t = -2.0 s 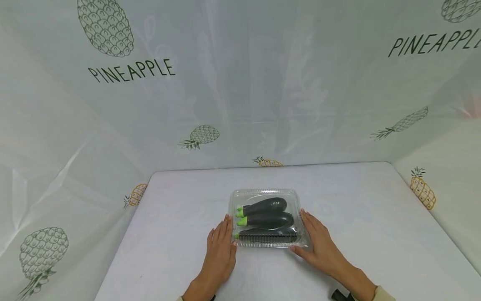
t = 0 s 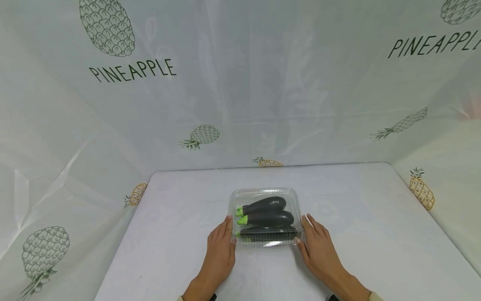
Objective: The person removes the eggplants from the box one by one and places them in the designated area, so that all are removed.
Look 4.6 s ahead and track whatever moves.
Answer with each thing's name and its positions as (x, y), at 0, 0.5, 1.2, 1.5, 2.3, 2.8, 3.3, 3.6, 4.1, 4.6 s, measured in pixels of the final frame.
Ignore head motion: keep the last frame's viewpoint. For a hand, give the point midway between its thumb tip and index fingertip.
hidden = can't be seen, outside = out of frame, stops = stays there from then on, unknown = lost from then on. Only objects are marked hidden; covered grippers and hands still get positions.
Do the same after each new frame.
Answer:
left hand: (233, 233) (234, 233) (230, 227) (229, 222) (231, 226) (230, 230) (230, 234) (230, 236) (230, 241) (231, 241)
right hand: (302, 233) (306, 232) (307, 226) (307, 219) (308, 201) (306, 190) (302, 185) (299, 186) (298, 190) (297, 197)

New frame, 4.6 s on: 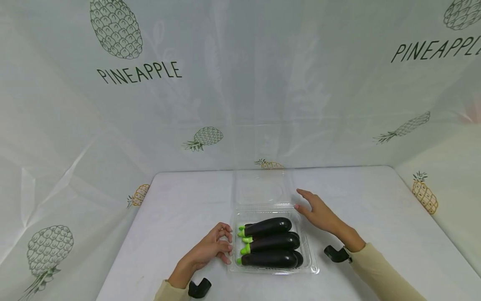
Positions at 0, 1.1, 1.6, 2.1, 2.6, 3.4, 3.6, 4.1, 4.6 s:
dark purple eggplant with green stem: (268, 227) (269, 224) (268, 226) (270, 226) (282, 210) (312, 188) (317, 185) (327, 182) (323, 183)
right hand: (299, 200) (281, 225) (280, 226) (282, 225) (297, 210) (330, 191) (335, 188) (344, 185) (339, 185)

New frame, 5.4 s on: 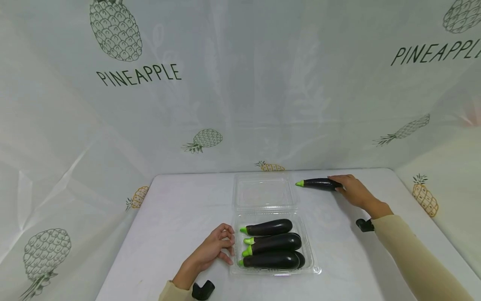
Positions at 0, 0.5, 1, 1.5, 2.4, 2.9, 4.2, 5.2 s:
dark purple eggplant with green stem: (274, 242) (274, 242) (274, 242) (275, 242) (275, 242) (279, 233) (327, 193) (325, 196)
right hand: (337, 185) (328, 191) (301, 215) (287, 238) (287, 245) (294, 233) (345, 197) (342, 199)

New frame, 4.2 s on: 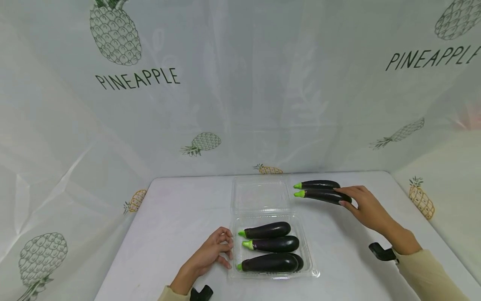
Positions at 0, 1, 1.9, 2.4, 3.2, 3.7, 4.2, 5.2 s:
dark purple eggplant with green stem: (269, 263) (269, 263) (269, 263) (269, 263) (269, 263) (270, 262) (271, 261) (318, 212)
right hand: (343, 200) (339, 202) (337, 203) (315, 215) (284, 262) (282, 267) (284, 264) (338, 218)

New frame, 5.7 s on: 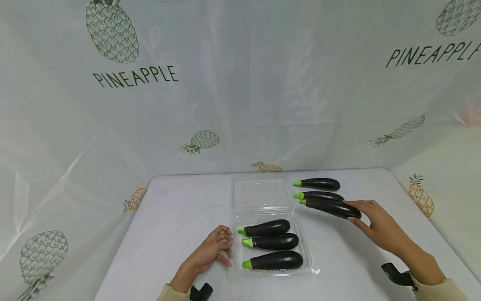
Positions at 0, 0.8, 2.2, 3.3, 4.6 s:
right hand: (352, 215) (347, 218) (343, 213) (316, 226) (288, 262)

